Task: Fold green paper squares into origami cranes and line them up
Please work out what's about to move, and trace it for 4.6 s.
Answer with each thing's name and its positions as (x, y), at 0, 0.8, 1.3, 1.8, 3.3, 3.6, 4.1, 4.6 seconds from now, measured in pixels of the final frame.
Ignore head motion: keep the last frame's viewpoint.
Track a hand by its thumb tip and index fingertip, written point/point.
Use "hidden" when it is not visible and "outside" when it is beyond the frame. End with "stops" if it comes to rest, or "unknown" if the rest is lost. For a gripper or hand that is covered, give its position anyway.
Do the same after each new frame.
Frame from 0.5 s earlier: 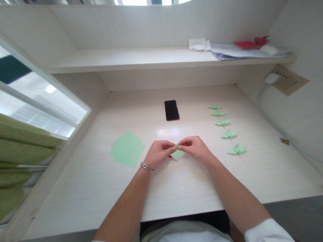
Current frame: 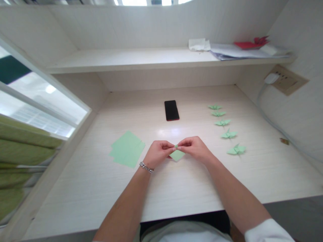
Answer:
folded green origami paper: (177, 154) (177, 155) (177, 155) (177, 157) (178, 149) stops
right hand: (178, 149)/(177, 148) (177, 151)/(177, 149) (177, 151)/(177, 149) (177, 151)/(176, 149) (179, 142)/(180, 144) (179, 141)/(179, 144) (179, 144)/(178, 143) (179, 141)/(180, 141)

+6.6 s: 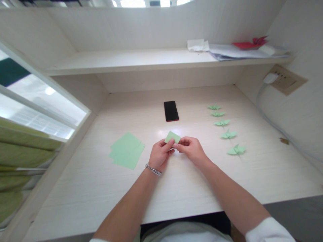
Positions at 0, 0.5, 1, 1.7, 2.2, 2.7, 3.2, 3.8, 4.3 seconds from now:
folded green origami paper: (173, 138) (174, 139) (172, 139) (173, 140) (179, 144) (180, 142) (179, 141) (176, 137) (182, 142)
left hand: (175, 141)/(176, 141) (176, 141)/(176, 142) (174, 140)/(174, 141) (177, 143)/(176, 144) (182, 147)/(178, 151) (183, 146)/(181, 149) (182, 146)/(179, 152) (179, 143)/(178, 148) (184, 150)/(180, 154)
right hand: (174, 146)/(176, 145) (176, 143)/(181, 145) (184, 136)/(184, 138) (180, 139)/(180, 143) (179, 140)/(181, 143) (181, 137)/(182, 141) (182, 137)/(182, 139) (182, 139)/(182, 134) (182, 138)/(183, 141)

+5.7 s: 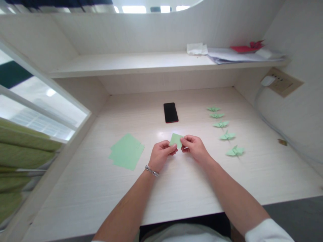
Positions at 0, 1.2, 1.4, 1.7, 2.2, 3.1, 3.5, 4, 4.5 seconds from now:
folded green origami paper: (176, 141) (176, 151) stops
left hand: (178, 146)/(176, 150) (174, 148)/(173, 146) (174, 148)/(173, 146) (172, 149)/(172, 147) (171, 149)/(172, 147) (172, 145)/(172, 141) (172, 143)/(172, 141) (174, 146)/(173, 141) (174, 146)/(173, 141)
right hand: (180, 140)/(183, 145) (178, 147)/(175, 144) (177, 149)/(174, 145) (178, 151)/(175, 146) (180, 147)/(175, 148) (177, 149)/(175, 147) stops

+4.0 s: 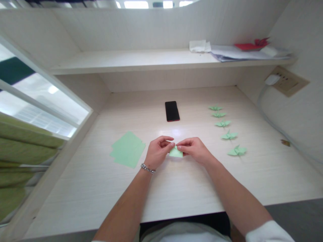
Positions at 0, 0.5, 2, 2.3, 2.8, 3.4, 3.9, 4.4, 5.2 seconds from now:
folded green origami paper: (176, 152) (176, 151) (175, 150) (176, 151) (175, 152) (176, 153) (175, 152) (174, 144) (172, 142)
left hand: (175, 145)/(174, 140) (175, 144)/(174, 140) (171, 139)/(172, 136) (177, 145)/(173, 138) (176, 144)/(172, 139) (177, 146)/(171, 141) (177, 144)/(170, 139) (179, 147)/(173, 139) (177, 144)/(169, 136)

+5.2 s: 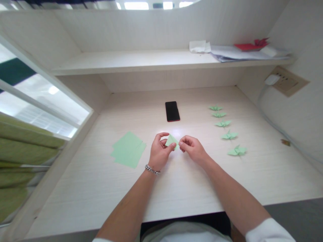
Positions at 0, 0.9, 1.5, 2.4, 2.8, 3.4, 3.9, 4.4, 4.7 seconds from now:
folded green origami paper: (172, 142) (176, 145) (179, 148) (176, 148) (174, 146) (176, 147) (176, 149) (174, 141) (177, 147)
left hand: (177, 144)/(169, 136) (182, 149)/(175, 138) (184, 152)/(179, 140) (175, 140)/(174, 142) (173, 138)/(171, 140) (170, 138)/(173, 138) (174, 145)/(175, 139) (180, 146)/(178, 143) (181, 150)/(178, 150)
right hand: (179, 144)/(181, 147) (179, 142)/(180, 145) (181, 140)/(181, 143) (179, 145)/(179, 148) (179, 145)/(180, 149) (178, 146)/(181, 149) (179, 147)/(181, 149) (180, 141)/(180, 139) (180, 145)/(179, 143)

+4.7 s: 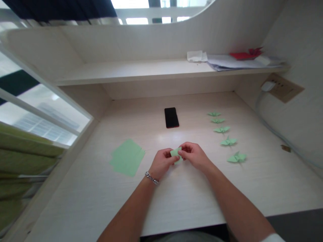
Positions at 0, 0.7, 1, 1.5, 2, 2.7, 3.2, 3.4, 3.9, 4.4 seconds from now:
folded green origami paper: (177, 155) (177, 155) (177, 158) (177, 159) (178, 161) (177, 157) (176, 156) (175, 153) stops
left hand: (181, 158)/(178, 158) (179, 155)/(177, 152) (178, 155)/(176, 154) (177, 158)/(176, 159) (181, 160)/(179, 161) (174, 154)/(178, 149) (176, 153)/(177, 149) (180, 160)/(177, 148) (179, 157)/(177, 147) (177, 154)/(175, 147)

